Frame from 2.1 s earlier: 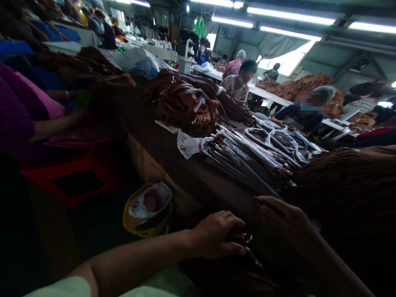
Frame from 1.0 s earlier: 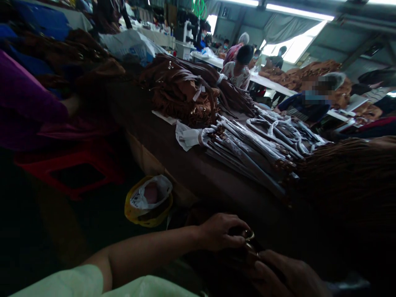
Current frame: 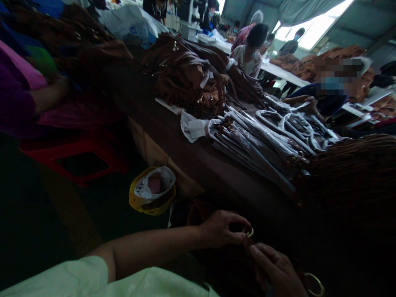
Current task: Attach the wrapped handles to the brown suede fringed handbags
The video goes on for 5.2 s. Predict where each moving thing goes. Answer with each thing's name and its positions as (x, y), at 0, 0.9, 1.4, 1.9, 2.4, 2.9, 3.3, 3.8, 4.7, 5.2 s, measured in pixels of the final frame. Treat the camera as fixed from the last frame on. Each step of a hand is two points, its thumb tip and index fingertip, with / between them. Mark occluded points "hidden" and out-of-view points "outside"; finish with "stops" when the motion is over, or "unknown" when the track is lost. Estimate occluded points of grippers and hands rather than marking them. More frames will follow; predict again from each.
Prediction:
brown suede fringed handbag: (228, 262) (229, 264) (230, 267) (230, 270) (231, 273) (231, 275) (232, 276) (234, 282) (233, 280) (233, 278)
left hand: (247, 237)/(253, 228) (250, 253)/(254, 232) (251, 259)/(251, 239) (247, 261)/(251, 245) (246, 266)/(247, 251) (246, 263)/(241, 249) (246, 269)/(242, 253) (248, 279)/(237, 262) (250, 287)/(243, 267) (248, 284)/(242, 258)
right hand: (250, 245)/(248, 258) (254, 244)/(251, 263) (254, 252)/(248, 262) (252, 244)/(249, 257) (251, 251)/(253, 269) (253, 247)/(252, 266) (253, 249)/(255, 268) (250, 259)/(258, 281) (252, 261)/(256, 284) (252, 251)/(253, 271)

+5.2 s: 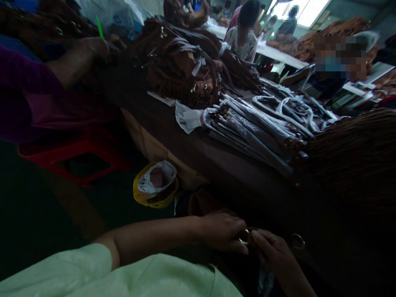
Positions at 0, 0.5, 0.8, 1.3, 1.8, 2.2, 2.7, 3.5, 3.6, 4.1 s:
brown suede fringed handbag: (235, 254) (240, 252) (245, 264) (243, 262) (280, 296) (268, 267) (293, 296) (258, 261) (266, 271) (275, 271)
plastic-wrapped bag handle: (265, 279) (259, 257) (256, 246) (255, 241) (335, 287) (293, 237) (268, 193) (227, 197) (231, 203) (239, 195)
left hand: (249, 257)/(243, 237) (246, 253)/(250, 240) (243, 243)/(237, 226) (237, 234)/(235, 218) outside/(293, 269) (307, 266)/(274, 243) outside/(384, 245) (313, 262)/(291, 245) (316, 269)/(299, 258) (335, 276)/(316, 262)
right hand: (252, 229)/(253, 247) (235, 219)/(240, 206) (281, 252)/(271, 239) (281, 274)/(275, 255) outside/(384, 284) (360, 275)/(318, 251) (367, 273)/(332, 262) (301, 266)/(291, 251) (306, 276)/(298, 265) (302, 261)/(309, 249)

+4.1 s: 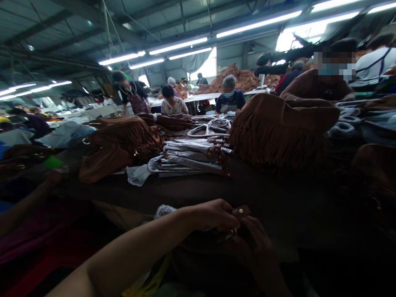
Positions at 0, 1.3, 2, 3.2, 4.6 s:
brown suede fringed handbag: (213, 257) (212, 257) (210, 259) (206, 256) (203, 262)
plastic-wrapped bag handle: (166, 212) (172, 206) (172, 207) (164, 203) (160, 208)
left hand: (242, 228)/(234, 227) (230, 215)/(227, 220) (232, 213)/(227, 217) (227, 225)/(220, 228) (215, 233)/(214, 237)
right hand: (237, 234)/(238, 220) (225, 228)/(228, 214) (229, 226)/(228, 214) (232, 223)/(228, 215) (224, 232)/(226, 220)

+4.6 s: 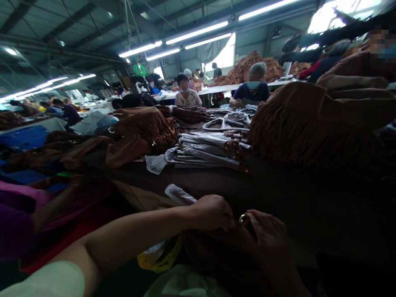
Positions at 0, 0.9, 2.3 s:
brown suede fringed handbag: (222, 252) (223, 253) (221, 262)
plastic-wrapped bag handle: (179, 196) (181, 196) (179, 204)
right hand: (243, 227)/(244, 215) (242, 223)/(245, 214) (240, 228)/(244, 235)

